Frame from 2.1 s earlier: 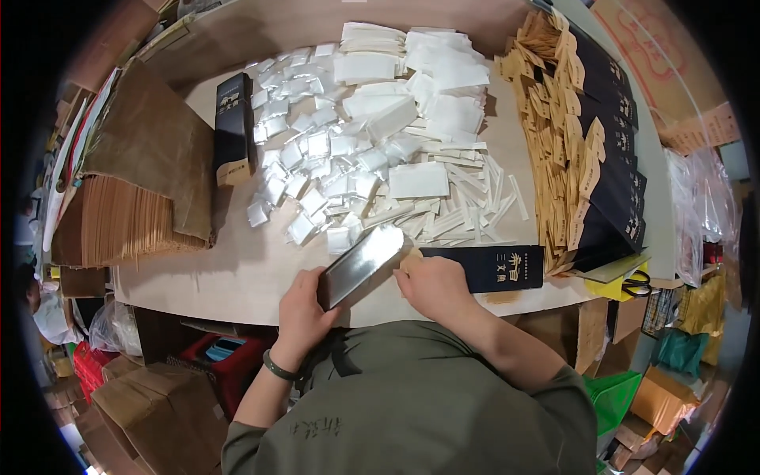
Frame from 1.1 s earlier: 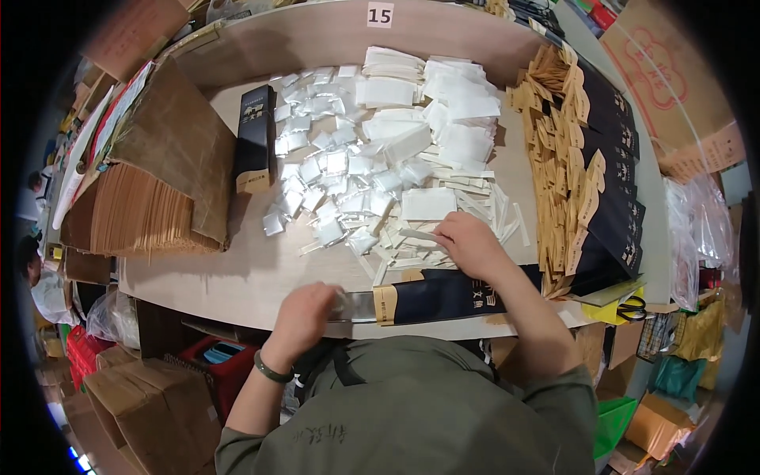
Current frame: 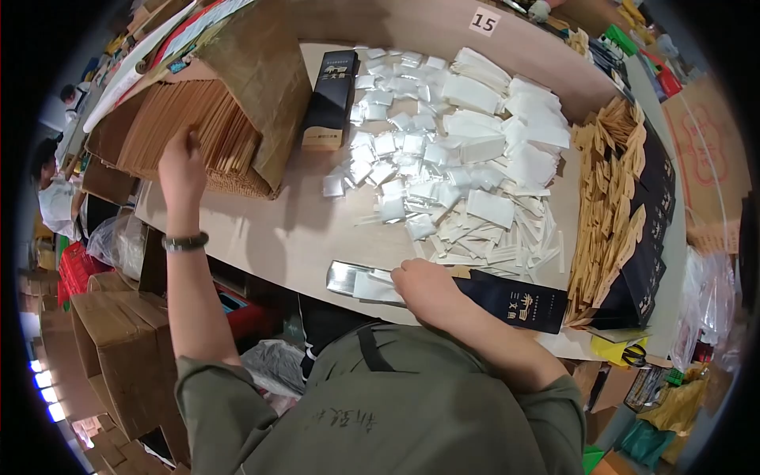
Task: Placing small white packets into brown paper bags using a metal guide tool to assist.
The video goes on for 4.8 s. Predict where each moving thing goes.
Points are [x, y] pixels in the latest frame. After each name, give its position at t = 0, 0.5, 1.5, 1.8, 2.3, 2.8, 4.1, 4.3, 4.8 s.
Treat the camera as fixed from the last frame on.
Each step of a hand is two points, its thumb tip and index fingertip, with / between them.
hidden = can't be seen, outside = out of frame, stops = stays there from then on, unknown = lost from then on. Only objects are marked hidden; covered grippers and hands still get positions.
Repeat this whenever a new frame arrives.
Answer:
metal guide scoop: [370, 284] [370, 284] [402, 254] [462, 322] [388, 271] [395, 281] [371, 265] stops
black and brown paper sleeve: hidden hidden [524, 303] [524, 301] [517, 301] [498, 296] [498, 295] [498, 295] [506, 299]
folded white napkin: [489, 208] [489, 208] [489, 208] [489, 208] [489, 208] [489, 208] [383, 277] [380, 274] [389, 271]
left hand: [191, 137]/[193, 137] [300, 276]/[300, 276] [395, 303]/[385, 283] [430, 337]/[433, 311] [376, 301]/[376, 252] [397, 294]/[409, 249] [220, 139]/[221, 136] [206, 132]/[205, 123] [295, 259]/[297, 260]
right hand: [402, 285]/[407, 283] [415, 308]/[426, 293] [567, 249]/[579, 245] [452, 311]/[464, 290] [442, 282]/[452, 276] [434, 269]/[440, 268] [398, 280]/[401, 276] [399, 286]/[404, 279] [429, 308]/[438, 295]

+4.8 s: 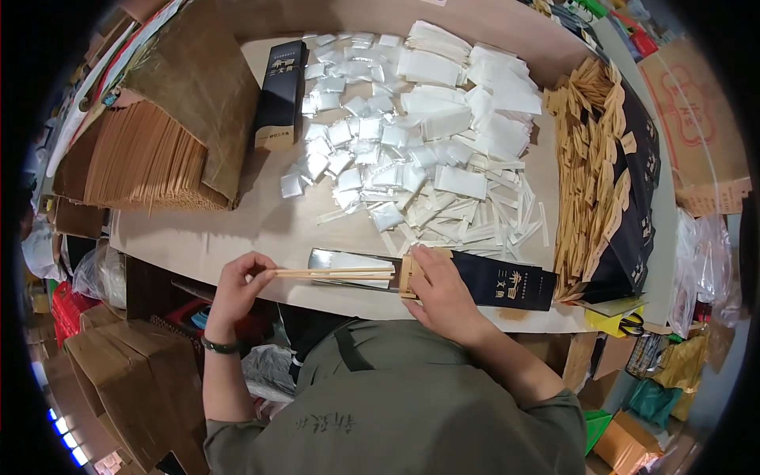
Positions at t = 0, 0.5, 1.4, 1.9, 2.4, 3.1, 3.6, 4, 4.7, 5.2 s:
metal guide scoop: [356, 268] [356, 268] [455, 308] [381, 282] [346, 287] stops
black and brown paper sleeve: [487, 281] [467, 303] hidden hidden hidden hidden hidden hidden hidden hidden
black and brown paper sleeve: hidden [496, 278] [504, 282] [493, 283] [470, 288] [470, 288] [470, 288] [470, 288] [477, 286] [474, 293]
folded white napkin: [460, 182] [460, 182] [460, 182] [460, 182] [460, 182] [453, 180] [350, 263] [339, 285] [338, 287] hidden
left hand: [265, 268]/[266, 268] [370, 286]/[372, 260] [403, 346]/[404, 321] [346, 314]/[342, 266] [343, 217]/[344, 187] [327, 243]/[338, 230] [216, 176]/[202, 159] [181, 156]/[175, 157] [308, 282]/[307, 278] [379, 292]/[371, 255]
right hand: [408, 299]/[415, 285] [391, 299]/[392, 280] [431, 305]/[440, 284] [420, 281]/[430, 287] [431, 240]/[439, 237] [471, 190]/[476, 188] [382, 268]/[387, 263] [359, 292]/[360, 284] [400, 309]/[403, 291] [398, 305]/[392, 280]

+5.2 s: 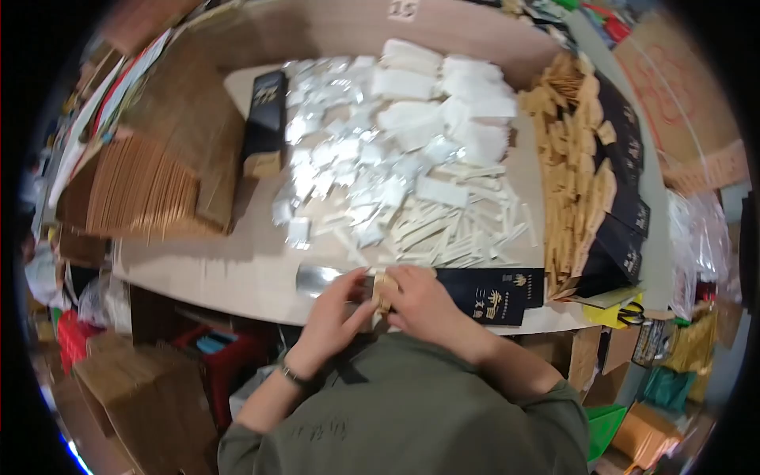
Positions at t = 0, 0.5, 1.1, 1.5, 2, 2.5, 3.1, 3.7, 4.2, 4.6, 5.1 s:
metal guide scoop: [327, 281] [425, 280] [375, 290] [348, 293] [348, 293] [348, 293] [348, 293] [348, 293] [348, 293] [353, 278] [433, 300]
black and brown paper sleeve: hidden [469, 290] [489, 284] [459, 288] [459, 288] [459, 288] [459, 288] [473, 285] [459, 290] [473, 298] hidden
pair of wooden chopsticks: hidden hidden hidden hidden hidden hidden hidden [188, 241] [369, 286] hidden hidden
folded white napkin: [442, 191] [442, 191] [442, 191] [442, 191] [437, 190] [444, 190] [348, 293] [355, 291] hidden hidden hidden
small clear-wrapped white packet: [299, 230] [299, 230] [299, 230] [298, 229] [297, 227] [354, 291] hidden hidden hidden hidden hidden
paper-wrapped toothpick: hidden hidden hidden hidden hidden [462, 176] [348, 285] [354, 287] hidden hidden hidden
left hand: [372, 303]/[362, 267] [396, 337]/[394, 306] [345, 322]/[342, 278] [317, 237]/[297, 216] [305, 227]/[294, 223] [333, 278]/[324, 263] [176, 176]/[177, 169] [192, 260]/[196, 259] [356, 291]/[351, 275] [371, 311]/[363, 264] [407, 343]/[415, 305]
right hand: [392, 315]/[384, 291] [499, 276]/[504, 256] [416, 282]/[426, 286] [482, 187]/[480, 179] [460, 193]/[461, 192] [463, 192]/[464, 193] [366, 292]/[372, 289] [400, 314]/[406, 297] [392, 310]/[394, 287] [393, 311]/[383, 292] [463, 299]/[464, 278]

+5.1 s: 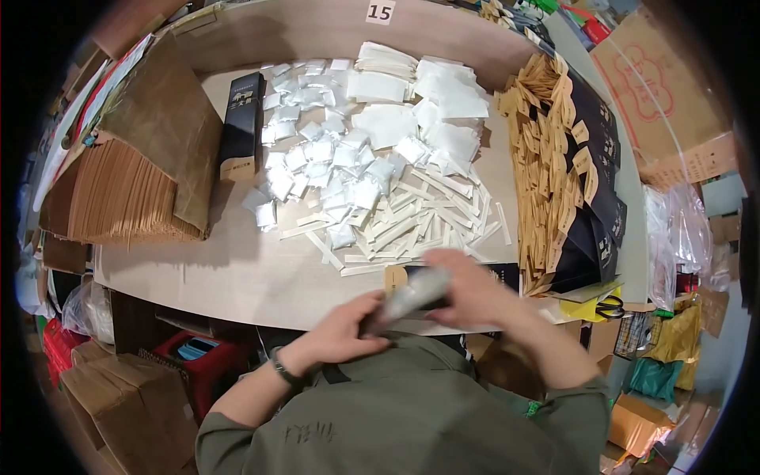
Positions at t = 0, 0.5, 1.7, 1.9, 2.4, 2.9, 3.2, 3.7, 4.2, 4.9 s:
metal guide scoop: [406, 300] [353, 287] [326, 300] stops
black and brown paper sleeve: [457, 278] [461, 283] [430, 284] stops
stack of white napkins: [454, 141] [454, 141] [454, 141] [454, 141] [454, 141] [433, 118] [446, 113] [446, 113] [446, 113] [436, 117]
small bunch of white napkins: [385, 125] [385, 125] [385, 125] [385, 125] [373, 112] [349, 128] [349, 128] [351, 128] [386, 131] [392, 183]
left hand: [383, 344]/[389, 306] [329, 319]/[321, 280] [339, 242]/[324, 186] stops
right hand: [437, 299]/[437, 278] [390, 287]/[397, 288] [419, 189]/[423, 167] [403, 168]/[411, 143] [376, 149]/[394, 126] [405, 123]/[415, 98] [412, 187]/[425, 165] [369, 155]/[351, 128] [417, 162]/[400, 126] [442, 151]/[441, 111]

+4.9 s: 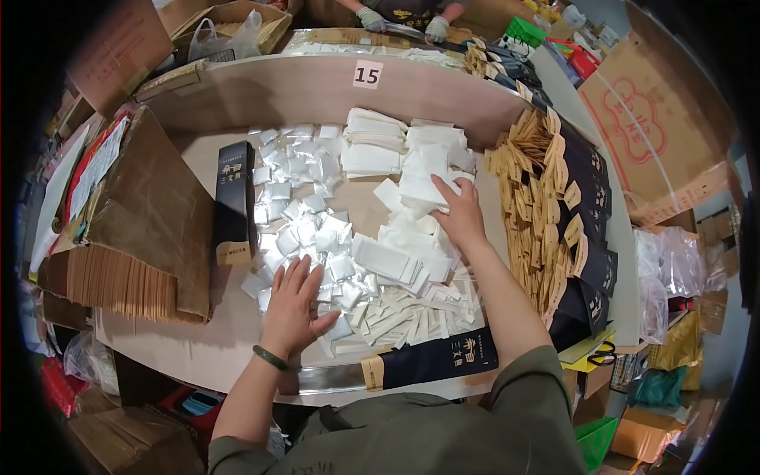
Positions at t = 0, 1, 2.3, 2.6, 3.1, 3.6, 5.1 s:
stack of white napkins: [430, 188] [393, 233] [396, 228] [393, 235] [395, 227] stops
left hand: [334, 314]/[319, 268] [325, 310]/[314, 269] [341, 291]/[347, 271] [342, 296]/[353, 275] [323, 302]/[320, 276] [345, 288]/[340, 269] [136, 270]/[132, 264]
right hand: [436, 218]/[434, 177] [411, 264]/[400, 230] [425, 258]/[413, 226] [421, 276]/[404, 240] [406, 333]/[401, 320] [404, 294]/[406, 288] [367, 373]/[371, 369]

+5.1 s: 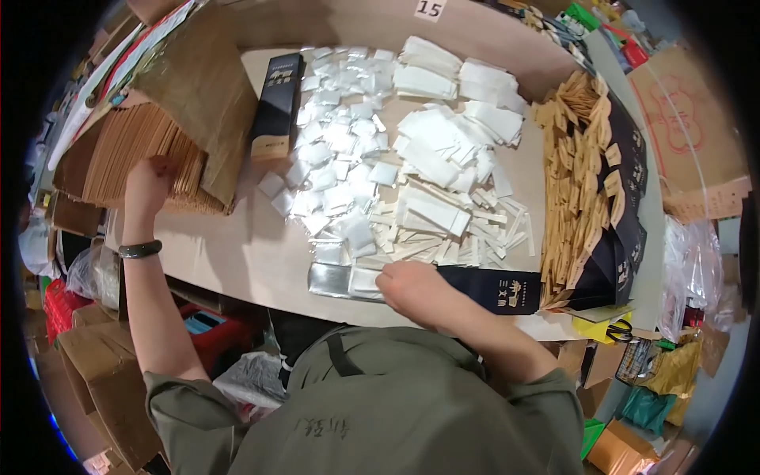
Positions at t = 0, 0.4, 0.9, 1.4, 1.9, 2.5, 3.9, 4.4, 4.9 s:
metal guide scoop: [351, 281] [351, 281] [351, 281] [351, 281] [361, 284] [472, 311] [354, 295] stops
black and brown paper sleeve: [473, 289] [473, 289] [473, 289] [477, 296] [510, 314] hidden hidden hidden hidden
black and brown paper sleeve: hidden hidden hidden hidden [493, 286] [493, 286] [456, 302] stops
pair of wooden chopsticks: hidden hidden [328, 243] [383, 286] hidden hidden hidden hidden hidden
folded white napkin: hidden hidden hidden hidden hidden hidden [417, 229] [428, 217] [346, 287]
small clear-wrapped white packet: hidden hidden hidden hidden hidden hidden [333, 237] [345, 298] [315, 286]
left hand: [170, 155]/[166, 150] [155, 160]/[155, 151] [278, 277]/[285, 271] [361, 288]/[361, 281] [347, 308]/[354, 268] [416, 338]/[424, 304] [341, 243]/[327, 234] [334, 275]/[330, 272] [296, 275]/[291, 262]
right hand: [389, 293]/[394, 288] [423, 237]/[428, 224] [419, 251]/[421, 237] [400, 318]/[407, 298] [393, 314]/[391, 303] [439, 305]/[446, 283] [459, 235]/[465, 232] [447, 228]/[449, 228] [367, 287]/[370, 281]

